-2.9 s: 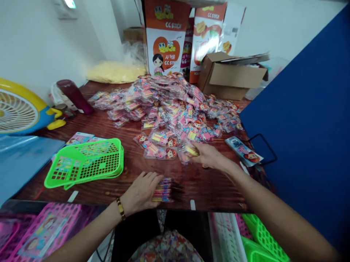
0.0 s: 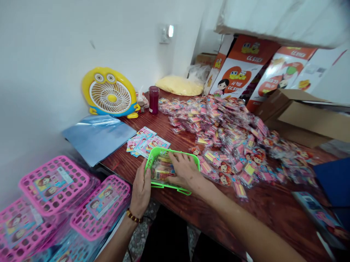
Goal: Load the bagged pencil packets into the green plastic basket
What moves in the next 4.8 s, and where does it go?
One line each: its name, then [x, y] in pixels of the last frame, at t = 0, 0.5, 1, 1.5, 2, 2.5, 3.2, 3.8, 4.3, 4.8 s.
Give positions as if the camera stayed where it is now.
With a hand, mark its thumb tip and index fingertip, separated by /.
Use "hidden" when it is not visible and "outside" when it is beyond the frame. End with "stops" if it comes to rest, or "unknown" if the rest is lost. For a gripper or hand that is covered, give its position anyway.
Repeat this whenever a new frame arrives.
green plastic basket: [172, 170] [168, 170] [161, 157] stops
first stack of bagged pencil packets: [167, 169] [178, 162] stops
second stack of bagged pencil packets: hidden hidden hidden hidden hidden hidden [236, 193] [217, 197] [227, 203] [235, 218]
pencil packet with pink and yellow erasers: [240, 189] [240, 189] [271, 221] [284, 230] [284, 230] [284, 230] [284, 230] [284, 230] [280, 245] [248, 228]
pencil packet with yellow erasers: hidden hidden hidden hidden [263, 214] [277, 224] [278, 204] [275, 225] [264, 238] hidden
pencil packet with red-haired girl: [218, 175] [226, 191] [237, 215] [258, 213] [233, 182] stops
pencil packet with red-haired girl and yellow erasers: hidden hidden [228, 193] [229, 187] [209, 156] stops
pencil packet with pink and yellow erasers: hidden hidden [220, 196] [215, 186] [204, 162] stops
left hand: [149, 169]/[147, 158] [163, 184]/[165, 169] [185, 185]/[191, 169] [234, 209]/[244, 199] [240, 181]/[237, 173] [237, 178]/[235, 175] [231, 192]/[227, 188] [214, 198]/[207, 192] [220, 202]/[219, 200] [234, 214]/[236, 213]
right hand: [168, 177]/[168, 156] [195, 156]/[193, 151] [230, 197]/[230, 184] [265, 194]/[256, 180] [269, 218]/[266, 206] [275, 208]/[278, 207] [283, 208]/[273, 194] [281, 224]/[265, 211] [267, 233]/[261, 228] [236, 219]/[237, 209]

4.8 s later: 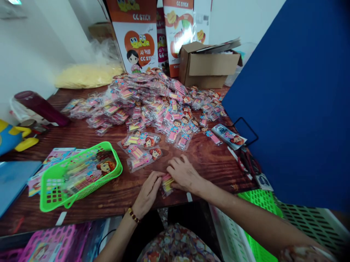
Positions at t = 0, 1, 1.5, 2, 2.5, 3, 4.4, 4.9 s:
pencil packet with pink erasers: [174, 132] [174, 132] [182, 160] [182, 160] [182, 160] [182, 160] [182, 165] [194, 159]
pencil packet with cartoon boy: [184, 138] [184, 138] [184, 138] [179, 138] [198, 158] [198, 158] [184, 164] [195, 159]
left hand: [161, 180]/[166, 177] [160, 183]/[167, 179] [153, 189]/[160, 182] stops
right hand: [170, 181]/[169, 172] [178, 149]/[177, 142] [190, 154]/[193, 147] [182, 139]/[182, 136] [199, 129]/[199, 129] [200, 146]/[202, 142] [189, 164]/[184, 158] unknown

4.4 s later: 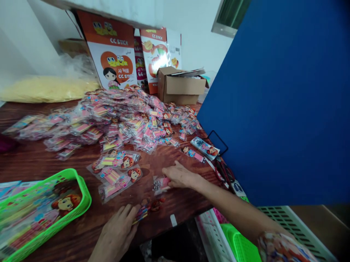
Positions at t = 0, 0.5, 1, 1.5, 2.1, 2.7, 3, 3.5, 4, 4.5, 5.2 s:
second stack of bagged pencil packets: [143, 212] [142, 211] [142, 213] [142, 220] [144, 218] [142, 216] stops
pencil packet with red-haired girl: [121, 183] [121, 183] [121, 183] [121, 183] [121, 183] [121, 183] [121, 183] [121, 183] [121, 183] [121, 183] [134, 171]
pencil packet with red-haired girl and yellow erasers: [116, 161] [116, 161] [116, 161] [116, 161] [116, 161] [120, 160] [144, 162] [172, 168] [178, 165] [181, 170] hidden
pencil packet with pink and yellow erasers: [108, 175] [108, 175] [108, 175] [108, 175] [108, 175] [130, 174] [141, 173] [153, 169] [175, 148] [176, 156] hidden
pencil packet with pink erasers: [163, 183] [175, 175] [185, 168] [147, 186] hidden hidden hidden hidden hidden hidden hidden
pencil packet with cartoon boy: [166, 182] [177, 175] [186, 168] [149, 184] hidden hidden hidden hidden hidden hidden hidden
pencil packet with pink erasers: [194, 154] [194, 154] [183, 166] hidden hidden hidden hidden hidden hidden hidden hidden
left hand: [133, 221]/[139, 207] [132, 222]/[138, 208] [132, 222]/[138, 206] [132, 228]/[140, 218] [136, 226]/[139, 202] [135, 228]/[136, 212] [134, 228]/[137, 211] [129, 227]/[138, 210] [129, 228]/[138, 209] [132, 228]/[138, 211] [131, 229]/[137, 212]

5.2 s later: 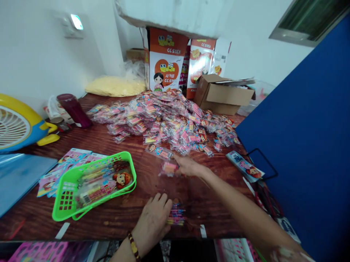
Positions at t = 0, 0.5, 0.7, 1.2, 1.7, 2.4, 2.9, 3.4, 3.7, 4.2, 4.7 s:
second stack of bagged pencil packets: [177, 213] [177, 215] [178, 214] [174, 213] [175, 214] [176, 213] [175, 211] [171, 205] [168, 205] [169, 202] [176, 206]
pencil packet with red-haired girl: [171, 169] [168, 178] hidden hidden hidden hidden hidden hidden hidden hidden hidden
pencil packet with cartoon boy: [160, 151] [160, 151] [162, 165] [203, 151] [215, 179] [209, 190] [175, 202] hidden hidden hidden hidden
left hand: [165, 221]/[171, 208] [166, 221]/[171, 208] [165, 221]/[172, 205] [159, 220]/[170, 203] [161, 217]/[169, 204] [165, 219]/[171, 206] [168, 222]/[173, 207] [169, 216]/[165, 185] [169, 218]/[158, 189] [167, 216]/[161, 188] [164, 209]/[173, 181]
right hand: [177, 173]/[172, 161] [171, 173]/[169, 175] [160, 164]/[154, 165] [201, 158]/[198, 155] [216, 183]/[213, 181] [205, 185]/[203, 179] [176, 202]/[169, 191] [173, 219]/[168, 192] [178, 222]/[168, 192] [179, 215]/[171, 190] [179, 183]/[176, 173]

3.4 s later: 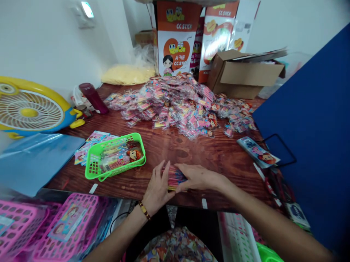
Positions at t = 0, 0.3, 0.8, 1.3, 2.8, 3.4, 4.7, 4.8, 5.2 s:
small bunch of pencil packets: hidden hidden hidden hidden [198, 156] [192, 155] [184, 154] stops
left hand: [174, 188]/[170, 162] [174, 189]/[163, 164] [171, 187]/[166, 164] [170, 183]/[178, 160] [169, 183]/[176, 166] stops
right hand: [176, 189]/[173, 168] [181, 193]/[173, 169] [182, 188]/[176, 167] [184, 162]/[181, 153] [208, 152]/[209, 150] [199, 166]/[202, 160] [192, 158]/[189, 148] [191, 157]/[188, 149] [191, 159]/[187, 152]

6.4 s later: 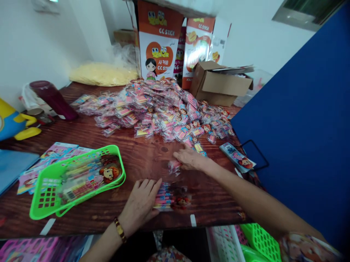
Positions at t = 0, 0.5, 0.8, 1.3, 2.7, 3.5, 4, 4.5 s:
green plastic basket: [78, 181] [78, 181] [78, 181] [78, 181] hidden [145, 189] [145, 192] [148, 191]
second stack of bagged pencil packets: [166, 197] [165, 196] [165, 196] [162, 193] [172, 173] [140, 179] [144, 179] [145, 180]
small bunch of pencil packets: [176, 167] [155, 174] [154, 175] hidden hidden hidden hidden hidden
right hand: [181, 163]/[177, 157] [161, 181]/[156, 168] [160, 176]/[158, 171] [164, 211]/[157, 178] [178, 189]/[180, 165] [146, 197]/[157, 172] [147, 196]/[155, 164] [159, 182]/[148, 167]

